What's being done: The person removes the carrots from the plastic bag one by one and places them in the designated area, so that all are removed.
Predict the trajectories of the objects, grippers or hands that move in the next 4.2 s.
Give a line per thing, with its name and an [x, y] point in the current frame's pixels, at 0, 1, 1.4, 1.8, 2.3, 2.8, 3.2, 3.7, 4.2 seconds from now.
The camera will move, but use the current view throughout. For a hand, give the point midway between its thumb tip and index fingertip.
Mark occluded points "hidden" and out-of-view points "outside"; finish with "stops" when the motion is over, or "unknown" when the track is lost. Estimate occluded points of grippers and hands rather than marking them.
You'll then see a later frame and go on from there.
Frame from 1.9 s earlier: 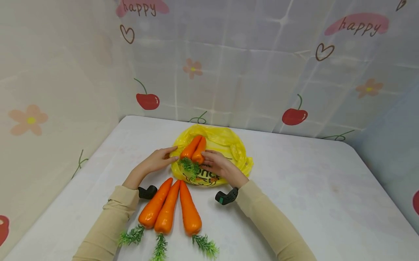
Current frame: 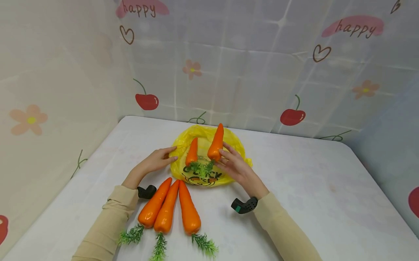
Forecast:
orange toy carrot with green leaves: [216, 145] [227, 140] [231, 141] [220, 148] [219, 155] [212, 171] [214, 177] [220, 180] [226, 185]
right hand: [223, 146] [231, 145] [233, 146] [225, 153] [223, 162] [216, 175] [219, 181] [224, 183] [230, 187]

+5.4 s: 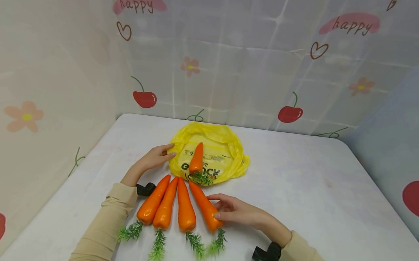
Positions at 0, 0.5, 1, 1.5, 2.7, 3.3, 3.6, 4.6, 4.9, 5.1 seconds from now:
orange toy carrot with green leaves: [207, 209] [201, 205] stops
orange toy carrot with green leaves: [196, 159] [196, 159] [196, 159] [196, 159] [196, 159] [194, 159] [190, 159] [187, 158] stops
right hand: [212, 206] [209, 204] [208, 207] [210, 207] [210, 157] [204, 156] [198, 157] [193, 163] stops

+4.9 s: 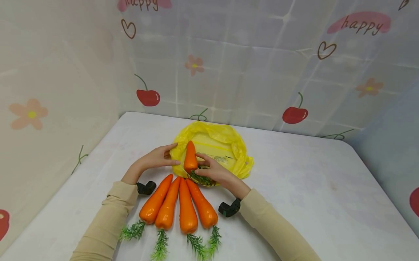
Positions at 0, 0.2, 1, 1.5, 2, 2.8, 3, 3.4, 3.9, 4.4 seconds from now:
orange toy carrot with green leaves: [191, 159] [191, 159] [196, 156] [204, 152] [216, 158] [226, 182] [229, 193] [228, 204] [221, 203] hidden
right hand: [197, 162] [197, 162] [203, 159] [212, 157] [224, 163] [237, 189] [242, 198] [242, 209] [235, 207] unknown

